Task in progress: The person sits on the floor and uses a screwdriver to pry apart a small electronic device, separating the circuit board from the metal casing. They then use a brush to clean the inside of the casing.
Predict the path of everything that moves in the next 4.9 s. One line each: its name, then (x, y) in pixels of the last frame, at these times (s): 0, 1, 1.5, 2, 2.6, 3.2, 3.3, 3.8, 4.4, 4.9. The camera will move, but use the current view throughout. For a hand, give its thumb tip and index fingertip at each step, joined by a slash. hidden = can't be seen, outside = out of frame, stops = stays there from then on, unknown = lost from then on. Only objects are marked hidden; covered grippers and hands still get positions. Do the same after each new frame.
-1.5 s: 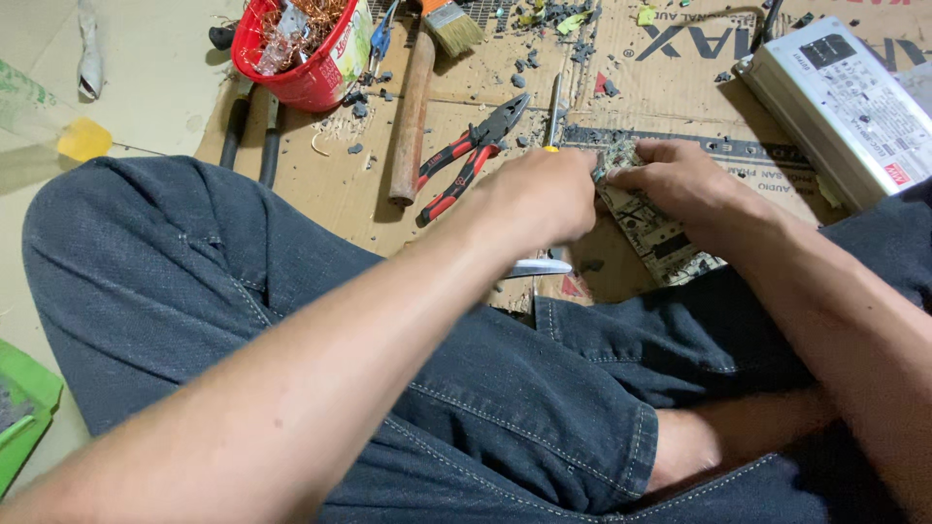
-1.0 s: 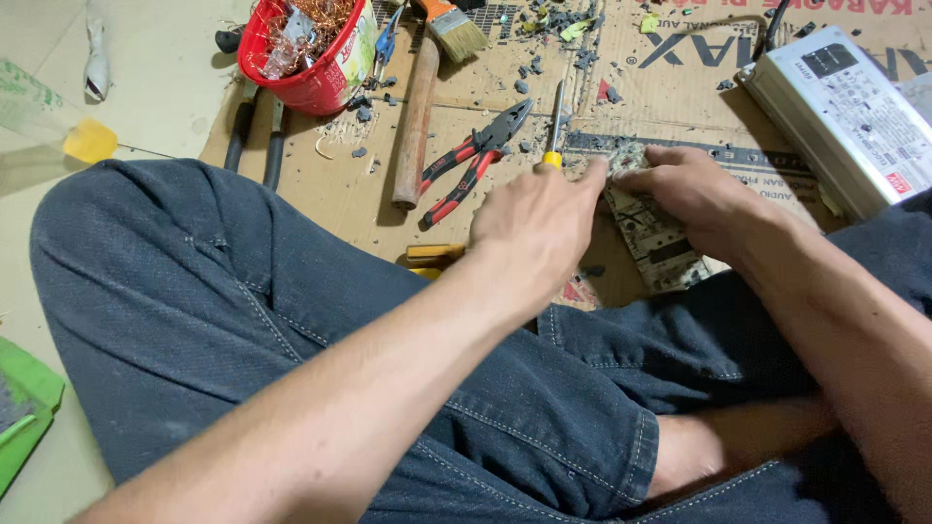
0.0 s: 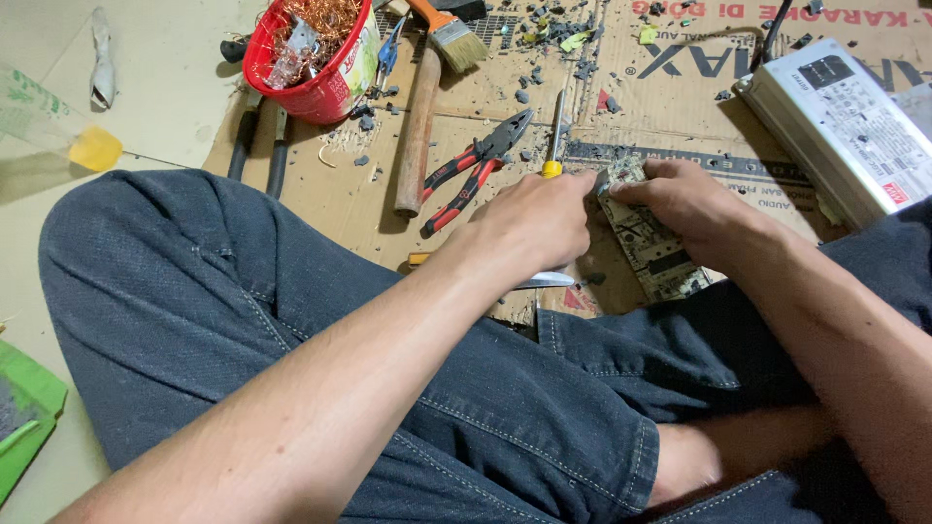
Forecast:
green and beige circuit board: (650, 236) (635, 235) (620, 234) (624, 235) (645, 230) (650, 227) (649, 225) (650, 225) (652, 228) (663, 222)
yellow and black utility knife: (419, 259) (507, 188) (481, 176) (484, 182) (540, 112) stops
yellow-handled knife: (536, 281) (536, 281) (536, 281) (536, 281) (536, 281) (536, 281) (536, 281) (536, 281) (496, 332) (441, 203)
left hand: (577, 225)/(598, 187) (527, 177)/(531, 133) (472, 217)/(485, 156) (489, 230)/(495, 182) (500, 268)/(509, 266) (478, 244)/(480, 233) (475, 248)/(478, 238) (504, 223)/(489, 211) (497, 352)/(493, 305) (468, 174)/(443, 129)
right hand: (587, 196)/(622, 174) (642, 217)/(617, 198) (626, 185)/(609, 174) (619, 191)/(610, 179) (623, 159)/(637, 154) (627, 162)/(631, 150) (630, 159)/(633, 150) (624, 162)/(635, 162) (655, 154)/(647, 165) (663, 145)/(671, 157)

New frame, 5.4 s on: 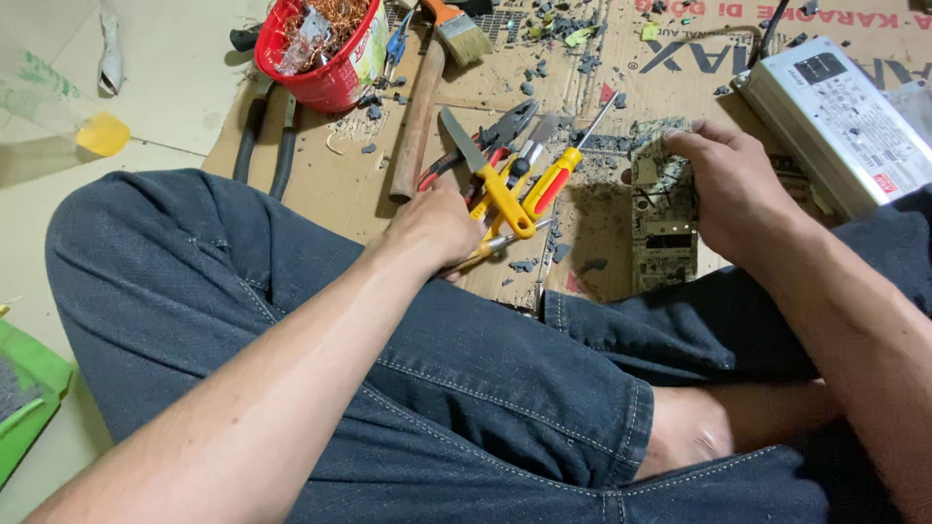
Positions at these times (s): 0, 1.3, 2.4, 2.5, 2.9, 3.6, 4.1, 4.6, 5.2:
green and beige circuit board: (664, 208) (659, 203) (659, 205) (658, 205) (676, 185) (652, 211) (657, 224) stops
yellow and red screwdriver: (566, 160) (609, 139) (616, 141) (626, 134) (627, 113) (560, 235) (550, 217) (564, 217) (562, 214)
small orange-handled screwdriver: (492, 245) hidden hidden hidden hidden (575, 220) stops
left hand: (474, 227)/(459, 212) (604, 151)/(597, 154) (602, 154)/(594, 168) (576, 167)/(591, 189) (597, 145)/(604, 161) (550, 222)/(569, 236) (542, 228)/(550, 217) (551, 227)/(565, 241) (549, 227)/(564, 229)
right hand: (661, 132)/(664, 146) (665, 127)/(664, 129) (662, 125)/(661, 119) (660, 128)/(654, 115) (683, 118)/(672, 99) (620, 178)/(629, 183) (617, 185)/(616, 181) (612, 185)/(613, 167) (615, 185)/(613, 170)

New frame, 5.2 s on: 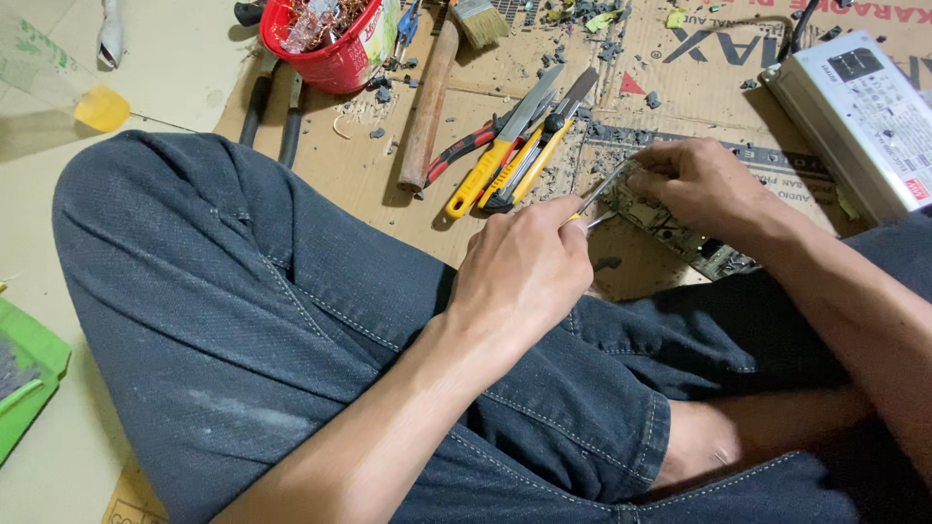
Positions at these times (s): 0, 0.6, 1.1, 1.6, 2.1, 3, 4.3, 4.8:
green and beige circuit board: (674, 226) (670, 228) (666, 233) (679, 232) (682, 227) (668, 230) (639, 190) (640, 187)
yellow and red screwdriver: (580, 213) (590, 201) (598, 194) (585, 238) (569, 233) (603, 212) (494, 220) (494, 220)
left hand: (566, 225)/(580, 227) (555, 247)/(572, 231) (572, 232)/(587, 215) (584, 212)/(588, 230) (577, 243)/(575, 218) (586, 257)/(597, 234) (600, 208)/(607, 196) (601, 214)/(595, 186)
right hand: (632, 181)/(630, 165) (625, 183)/(618, 164) (633, 179)/(627, 175) (634, 181)/(641, 184) (633, 199)/(646, 189) (629, 205)/(638, 179) (627, 224)/(670, 196) (639, 228)/(675, 189)

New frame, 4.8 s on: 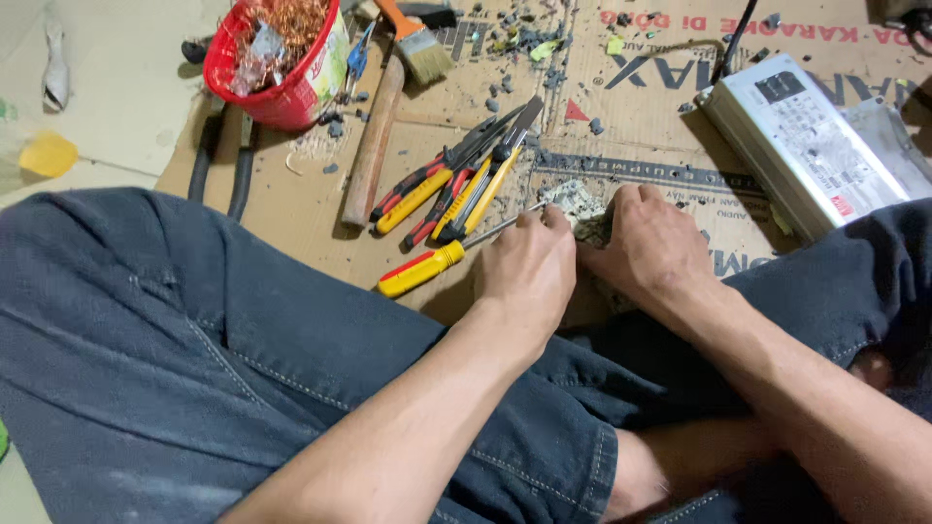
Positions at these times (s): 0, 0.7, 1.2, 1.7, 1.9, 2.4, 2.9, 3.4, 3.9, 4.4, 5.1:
green and beige circuit board: (585, 215) (589, 213) (580, 217) (580, 216) (579, 215) (589, 237) (587, 236) (580, 225) (588, 223) (586, 214) (637, 171)
small orange-handled screwdriver: hidden hidden hidden (566, 249) (511, 198) (547, 235) (544, 235) (545, 231) hidden hidden (478, 201)
left hand: (550, 243)/(543, 215) (567, 242)/(558, 223) (572, 274)/(579, 263) (541, 279)/(557, 276) (501, 237)/(508, 213) (529, 283)/(543, 273) (532, 277)/(544, 255) (536, 245)/(551, 240) (558, 258)/(562, 231) (574, 274)/(578, 244) (489, 248)/(495, 213)
right hand: (586, 256)/(619, 216) (583, 260)/(620, 222) (596, 251)/(616, 223) (587, 276)/(619, 235) (613, 227)/(607, 217) (598, 238)/(614, 218) (595, 242)/(617, 220) (581, 244)/(600, 224) (590, 241)/(615, 223) (591, 240)/(611, 226) (638, 181)/(666, 166)

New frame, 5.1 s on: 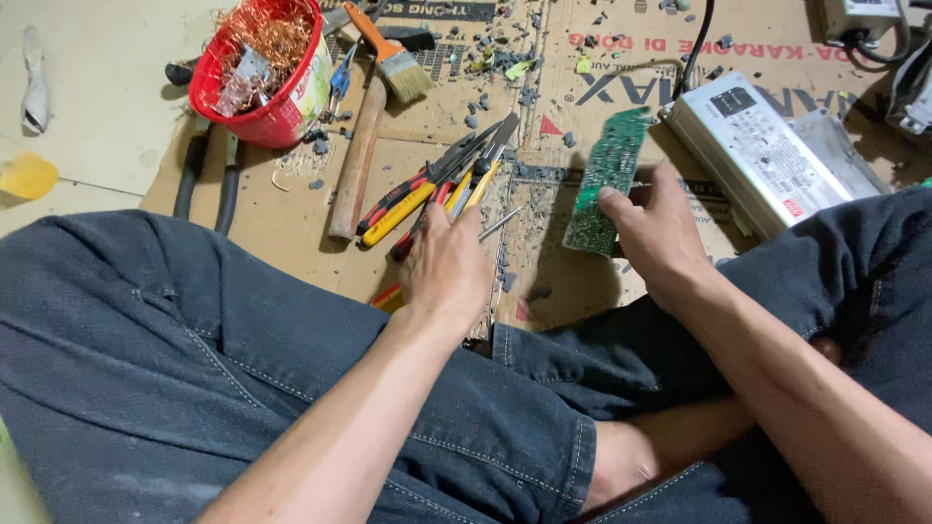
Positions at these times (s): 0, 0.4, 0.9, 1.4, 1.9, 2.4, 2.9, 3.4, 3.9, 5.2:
green and beige circuit board: (607, 180) (621, 138) stops
yellow and black utility knife: (478, 173) (478, 173) (478, 173) (478, 173) (428, 152) (408, 179) stops
yellow-handled knife: (427, 189) (427, 189) (427, 189) (427, 189) (376, 156) (370, 151) (370, 151) (370, 151) (389, 145) (475, 208)
small orange-handled screwdriver: (459, 211) (476, 199) (505, 175) (498, 178) (412, 166) (419, 191) (435, 193) stops
silver metal casing plate: (834, 150) (822, 143) (811, 138) outside (544, 227) (521, 225) (541, 216) (546, 206) (538, 214) (548, 207)
red and black pliers: (428, 176) (428, 176) (428, 176) (428, 176) (384, 148) stops
wooden-handled hammer: (358, 156) (358, 156) (358, 156) (358, 156) (316, 148) stops
left hand: (471, 256)/(475, 223) (473, 274)/(480, 245) (496, 273)/(491, 236) (489, 277)/(493, 231) (399, 233)/(406, 197) (429, 239)/(417, 221) (388, 198)/(381, 172) (357, 240)/(355, 220) (394, 194)/(376, 171) (466, 221)/(471, 215)
right hand: (607, 189)/(632, 175) (789, 116)/(797, 96) (804, 164)/(819, 174) outside (538, 181)/(566, 180) (521, 246)/(536, 246) (549, 230)/(556, 225) (568, 217)/(578, 208) (570, 220)/(577, 215) (607, 172)/(623, 170)

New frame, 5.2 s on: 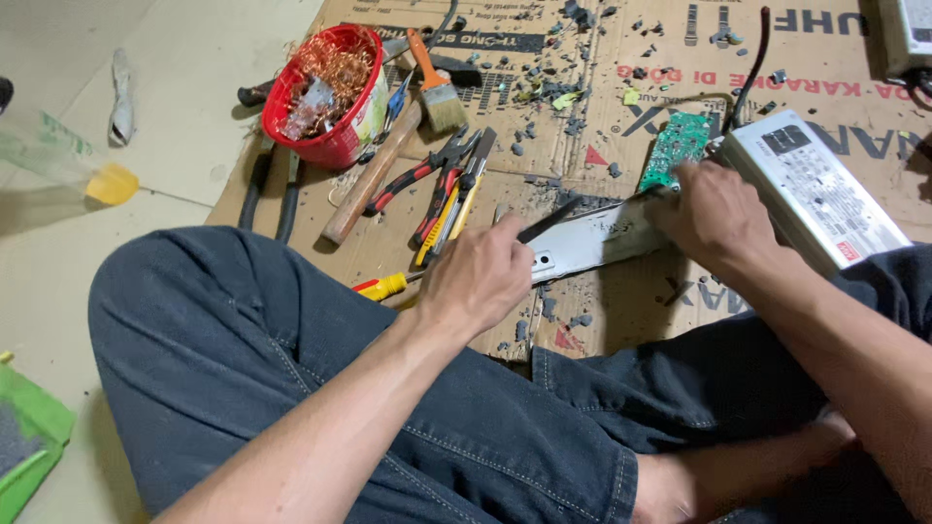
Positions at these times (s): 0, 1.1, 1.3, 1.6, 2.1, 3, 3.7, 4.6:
yellow-handled knife: (524, 236) (454, 271) (458, 275) (459, 262) (463, 277) (446, 283) (435, 286) (451, 306)
silver metal casing plate: (597, 239) (559, 254) stops
left hand: (517, 249)/(520, 242) (527, 274)/(525, 278) (535, 276)/(526, 281) (528, 255)/(525, 262) (540, 277)/(533, 282) (517, 279)/(514, 288) (504, 287)/(501, 289) (552, 292)/(533, 315)
right hand: (656, 205)/(672, 204) (608, 285)/(621, 299) (624, 303)/(626, 296) (622, 291)/(627, 294) (598, 285)/(613, 296) (609, 291)/(615, 297) (626, 299)/(627, 295) (605, 288)/(616, 301)

